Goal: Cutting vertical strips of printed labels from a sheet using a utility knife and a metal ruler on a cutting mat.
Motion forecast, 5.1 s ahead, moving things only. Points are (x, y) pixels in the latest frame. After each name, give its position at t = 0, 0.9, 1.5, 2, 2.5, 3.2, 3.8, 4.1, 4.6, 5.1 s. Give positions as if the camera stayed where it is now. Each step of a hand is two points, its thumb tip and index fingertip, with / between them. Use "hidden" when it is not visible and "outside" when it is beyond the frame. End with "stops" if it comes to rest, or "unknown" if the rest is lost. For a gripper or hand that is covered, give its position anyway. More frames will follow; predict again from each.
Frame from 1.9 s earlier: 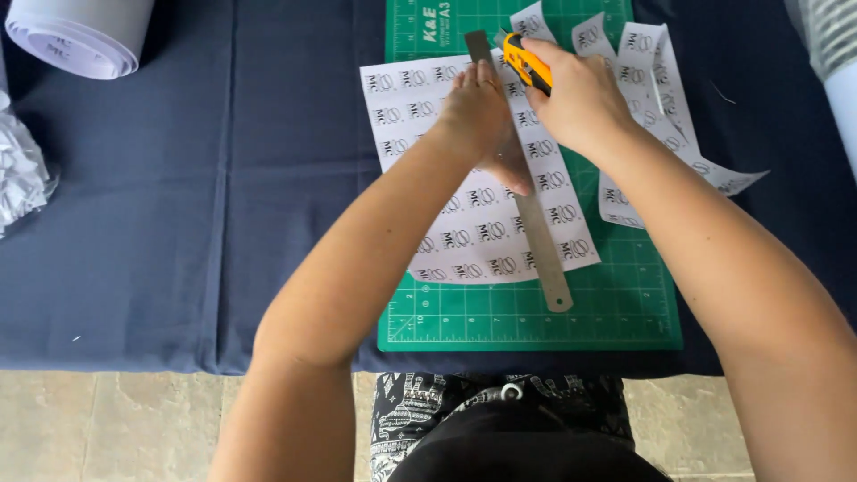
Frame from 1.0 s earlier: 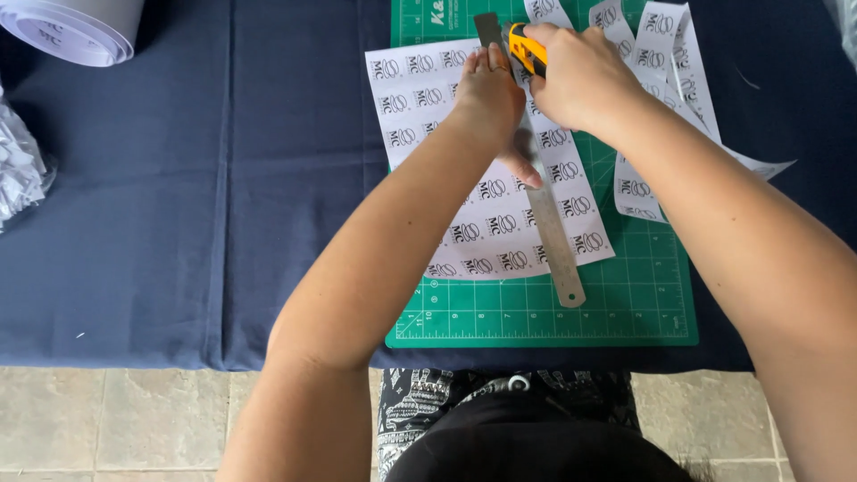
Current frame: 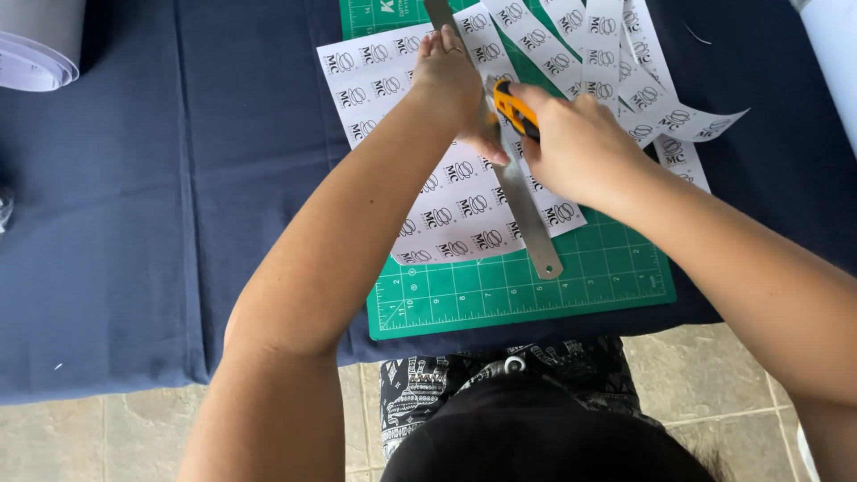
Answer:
yellow utility knife: (517, 111) (581, 250) (656, 232) (603, 148) (699, 122) (542, 249) (557, 259) (541, 282) (539, 307) (540, 310)
strip of printed labels: (509, 88) (509, 88) (509, 88) (522, 116) (598, 69) stops
left hand: (507, 173)/(465, 51) (506, 175)/(462, 57) (503, 173)/(458, 60) (507, 170)/(457, 65) (503, 170)/(458, 39) (507, 163)/(455, 55) (527, 161)/(477, 53) (520, 167)/(473, 53) (511, 174)/(465, 52) (509, 178)/(464, 52)
right hand: (530, 144)/(513, 85) (594, 296)/(575, 220) (619, 300)/(680, 295) (554, 201)/(588, 176) (640, 163)/(700, 165) (545, 289)/(554, 231) (560, 295)/(557, 220) (547, 310)/(554, 236) (551, 325)/(549, 275) (552, 327)/(548, 280)

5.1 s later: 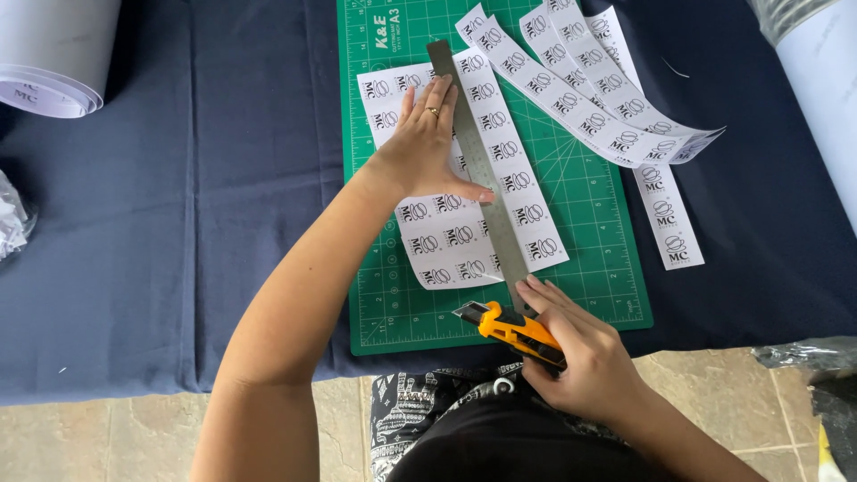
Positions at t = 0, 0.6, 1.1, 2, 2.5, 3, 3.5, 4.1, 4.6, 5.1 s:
yellow utility knife: (517, 333) (520, 354) (518, 356) (518, 351) (514, 351) (511, 350) (559, 279) (486, 75) (473, 76) (467, 72)
left hand: (493, 204)/(453, 86) (493, 204)/(453, 87) (494, 205)/(454, 87) (494, 204)/(454, 87) (494, 204)/(455, 87) (493, 204)/(454, 88) (491, 209)/(456, 86) (491, 212)/(462, 85) (493, 211)/(462, 87) (494, 211)/(470, 90)
right hand: (529, 350)/(524, 303) (533, 361)/(542, 349) (536, 360)/(548, 352) (528, 359)/(538, 324) (528, 360)/(542, 340) (526, 361)/(538, 335) (554, 314)/(587, 307) (492, 99)/(477, 48) (482, 95)/(463, 50) (477, 91)/(460, 47)

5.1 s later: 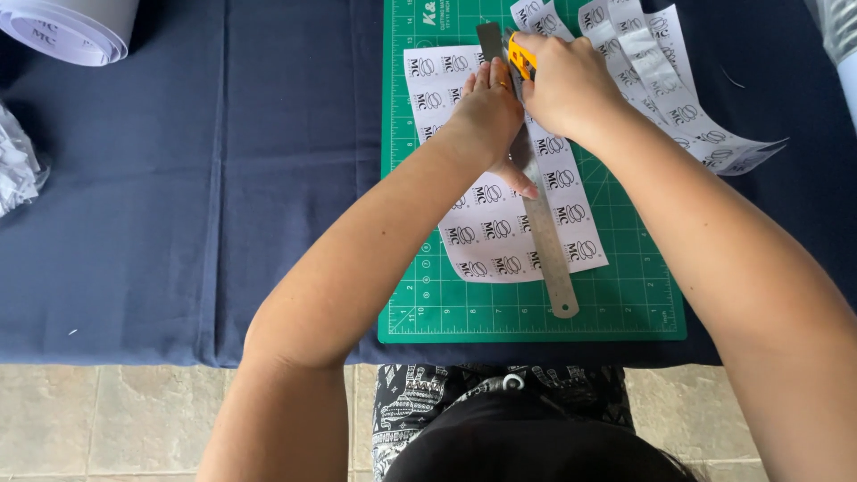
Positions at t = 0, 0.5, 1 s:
yellow utility knife: (522, 58) (531, 87) (544, 129)
left hand: (533, 207)/(519, 77) (536, 206)/(517, 80) (535, 206)/(525, 98)
right hand: (531, 79)/(517, 30) (540, 114)/(528, 57) (552, 159)/(540, 106)

